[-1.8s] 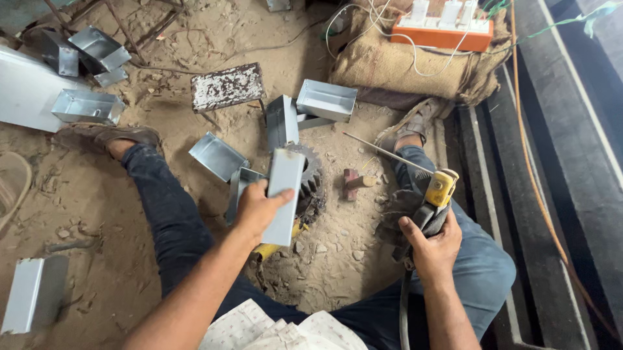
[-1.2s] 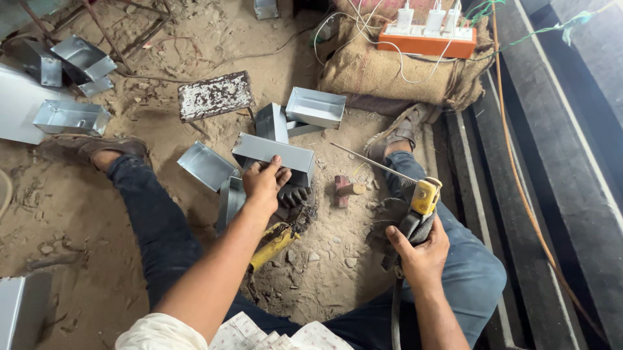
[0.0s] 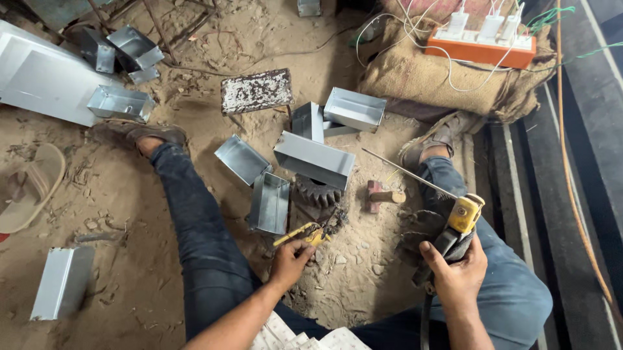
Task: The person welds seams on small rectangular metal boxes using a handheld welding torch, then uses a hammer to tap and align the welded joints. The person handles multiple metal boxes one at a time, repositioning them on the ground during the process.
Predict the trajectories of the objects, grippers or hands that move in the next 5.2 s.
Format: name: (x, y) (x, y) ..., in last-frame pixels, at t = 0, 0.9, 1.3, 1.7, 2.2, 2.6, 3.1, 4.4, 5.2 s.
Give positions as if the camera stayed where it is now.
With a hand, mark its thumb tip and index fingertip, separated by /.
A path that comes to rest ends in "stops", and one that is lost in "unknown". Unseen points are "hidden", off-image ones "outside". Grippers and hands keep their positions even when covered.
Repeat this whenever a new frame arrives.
yellow welding electrode holder with rod: (460, 224) (454, 222) (453, 219) (452, 220) (451, 219) (452, 252) (447, 247) (444, 249) (442, 248)
yellow ground clamp: (306, 236) (308, 238) (308, 238) (310, 239) (316, 244) stops
left hand: (312, 250)/(311, 253) (312, 251)/(313, 255) (312, 251)/(313, 255) (312, 251)/(312, 258) (316, 222)/(314, 205) (312, 193)/(317, 164) (313, 195)/(317, 164) (310, 201)/(315, 169) (309, 200)/(311, 172)
right hand: (423, 244)/(444, 228) (419, 241)/(441, 223) (418, 239)/(439, 222) (417, 239)/(437, 223) (416, 243)/(436, 225) (417, 270)/(443, 248) (412, 270)/(436, 247) (410, 269)/(433, 249) (413, 273)/(430, 251)

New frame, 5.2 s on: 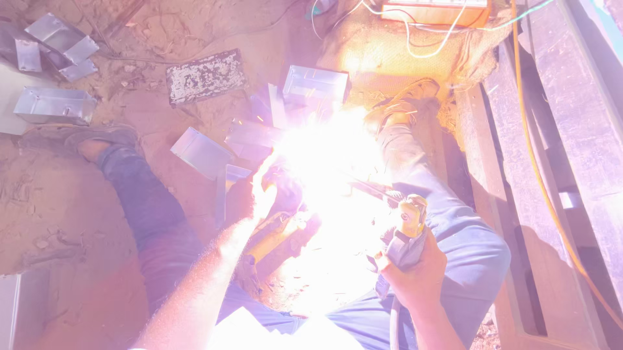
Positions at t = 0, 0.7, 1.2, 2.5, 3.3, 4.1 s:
yellow welding electrode holder with rod: (410, 225) (417, 230) (413, 228) (417, 224) (410, 217) (420, 217)
right hand: (382, 253)/(399, 228) (384, 253)/(405, 231) (381, 254)/(402, 230) (383, 246)/(409, 222) (380, 242)/(399, 219) (383, 240)/(408, 217)

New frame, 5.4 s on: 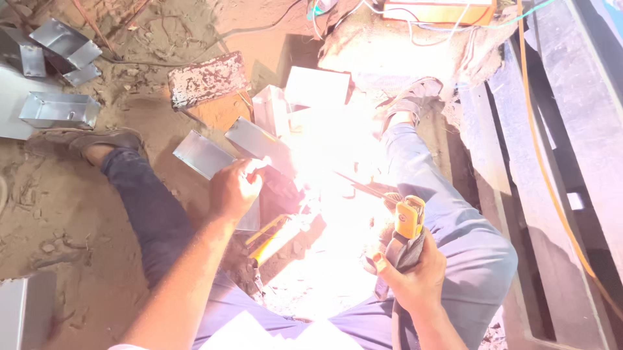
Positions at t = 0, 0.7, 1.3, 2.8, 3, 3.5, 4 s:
rectangular metal box: (265, 149) (263, 150) (261, 152) (268, 158) (267, 158) stops
yellow welding electrode holder with rod: (407, 227) (404, 226) (412, 227) (425, 225) (420, 224) (414, 225) (403, 220)
left hand: (260, 170)/(263, 160) (258, 172)/(262, 161) (258, 171)/(259, 161) (271, 142)/(273, 143) (276, 182)/(272, 177) (268, 156)/(271, 144) (273, 154)/(278, 143)
right hand: (377, 254)/(398, 233) (373, 253)/(394, 232) (378, 251)/(402, 231) (385, 247)/(412, 226) (383, 247)/(409, 223) (381, 246)/(405, 227) (369, 245)/(394, 220)

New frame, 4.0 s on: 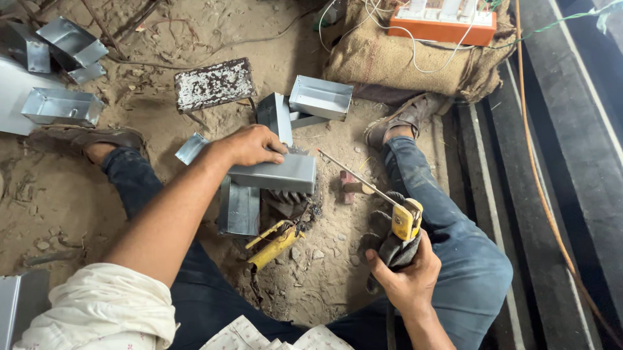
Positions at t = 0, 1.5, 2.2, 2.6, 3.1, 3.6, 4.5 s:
yellow welding electrode holder with rod: (405, 228) (414, 239) (411, 239) (406, 238) (406, 238) (422, 237) (409, 232)
left hand: (280, 162)/(284, 151) (281, 164)/(287, 110) (281, 164)/(286, 114) stops
right hand: (371, 251)/(396, 228) (377, 259)/(403, 240) (378, 260)/(403, 238) (373, 260)/(397, 237) (373, 261)/(397, 242) (385, 257)/(410, 241) (377, 256)/(401, 234)

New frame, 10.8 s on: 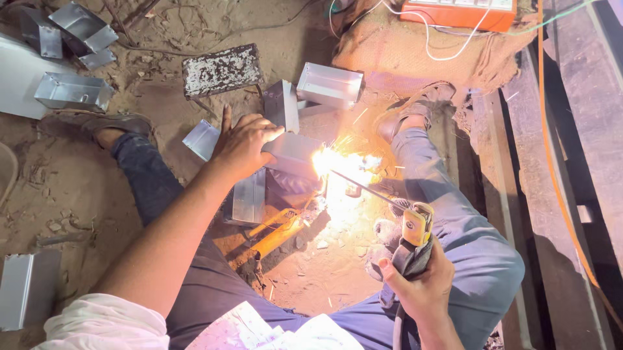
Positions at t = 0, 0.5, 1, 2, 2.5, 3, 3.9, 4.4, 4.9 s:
yellow welding electrode holder with rod: (415, 233) (433, 235) (430, 233) (429, 229) (428, 230) (429, 229) (428, 232) (426, 227) (432, 227)
left hand: (270, 160)/(280, 133) (272, 163)/(280, 132) (273, 164)/(280, 131) (271, 171)/(277, 137) (267, 177)/(273, 143) (265, 182)/(270, 150) (296, 214)/(298, 204) (297, 255)/(305, 244) (277, 188)/(281, 171)
right hand: (384, 261)/(402, 244) (395, 258)/(422, 236) (393, 256)/(418, 233) (392, 252)/(417, 232) (390, 252)/(416, 232) (390, 253)/(416, 230) (388, 257)/(417, 233) (388, 253)/(414, 228) (393, 251)/(416, 230)

